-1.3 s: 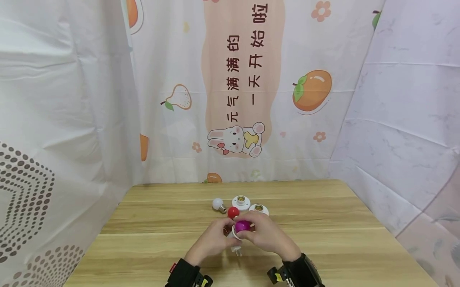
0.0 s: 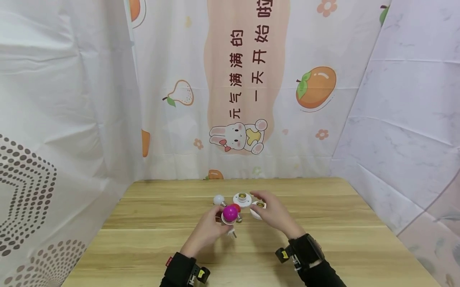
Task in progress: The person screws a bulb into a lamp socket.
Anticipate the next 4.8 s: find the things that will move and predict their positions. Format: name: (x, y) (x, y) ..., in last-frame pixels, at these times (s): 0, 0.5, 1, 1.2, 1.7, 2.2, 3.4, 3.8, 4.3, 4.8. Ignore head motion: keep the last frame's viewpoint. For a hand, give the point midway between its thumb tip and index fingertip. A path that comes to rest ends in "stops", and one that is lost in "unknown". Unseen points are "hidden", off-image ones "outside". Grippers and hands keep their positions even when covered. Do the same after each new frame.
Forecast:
purple bulb in white plug-in socket: (229, 217) (221, 211) (210, 209) (206, 208) (198, 211) (193, 214) stops
round white lamp socket: (258, 209) (258, 209) (258, 209) (256, 210) (255, 209) (255, 209) (255, 212) (255, 215) (257, 222) (249, 229)
left hand: (235, 222) (227, 215) (216, 213) (211, 213) (203, 215) (197, 220) (195, 221) (196, 225) (185, 218) (199, 201)
right hand: (254, 201) (258, 196) (258, 200) (258, 203) (259, 212) (259, 213) (260, 216) (261, 219) (261, 226) (252, 231)

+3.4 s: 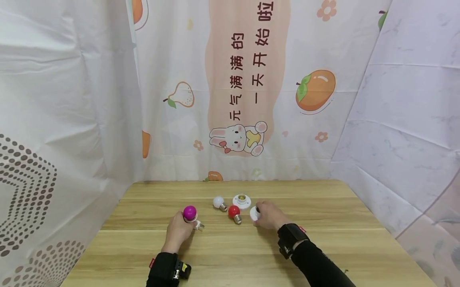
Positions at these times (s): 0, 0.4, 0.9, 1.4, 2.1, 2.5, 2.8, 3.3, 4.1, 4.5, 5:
round white lamp socket: (255, 213) (256, 216) (256, 223) (250, 229) (242, 219) (239, 214) (236, 216) (233, 215) (232, 217) (231, 217) (227, 213)
left hand: (194, 223) (195, 226) (185, 219) (199, 202) (227, 212) (240, 218) (242, 219) (244, 217) (243, 218) (241, 218) (235, 212)
right hand: (260, 218) (261, 221) (261, 228) (251, 232) (242, 220) (241, 214) (238, 212) (236, 212) (237, 214) (238, 213) (246, 201)

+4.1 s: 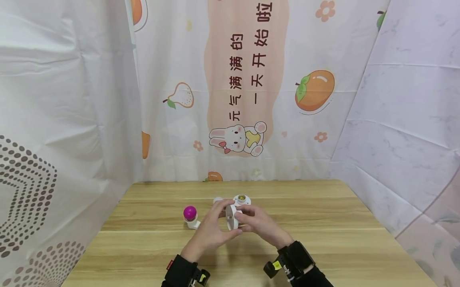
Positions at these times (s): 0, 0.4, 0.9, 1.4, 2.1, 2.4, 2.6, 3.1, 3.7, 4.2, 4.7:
red light bulb: (234, 212) (234, 212) (234, 212) (234, 212) (235, 211) (235, 214) (235, 218) hidden hidden (246, 227) (248, 227)
left hand: (243, 218) (241, 218) (235, 212) (232, 210) (232, 211) (231, 210) (232, 211) stops
right hand: (237, 214) (238, 213) (246, 201) (240, 203) (233, 218) (236, 220) (239, 222) (248, 231) stops

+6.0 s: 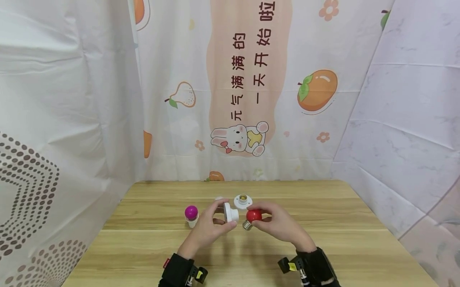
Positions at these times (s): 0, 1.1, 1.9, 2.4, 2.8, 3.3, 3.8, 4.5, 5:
right hand: (253, 219) (255, 208) (253, 209) stops

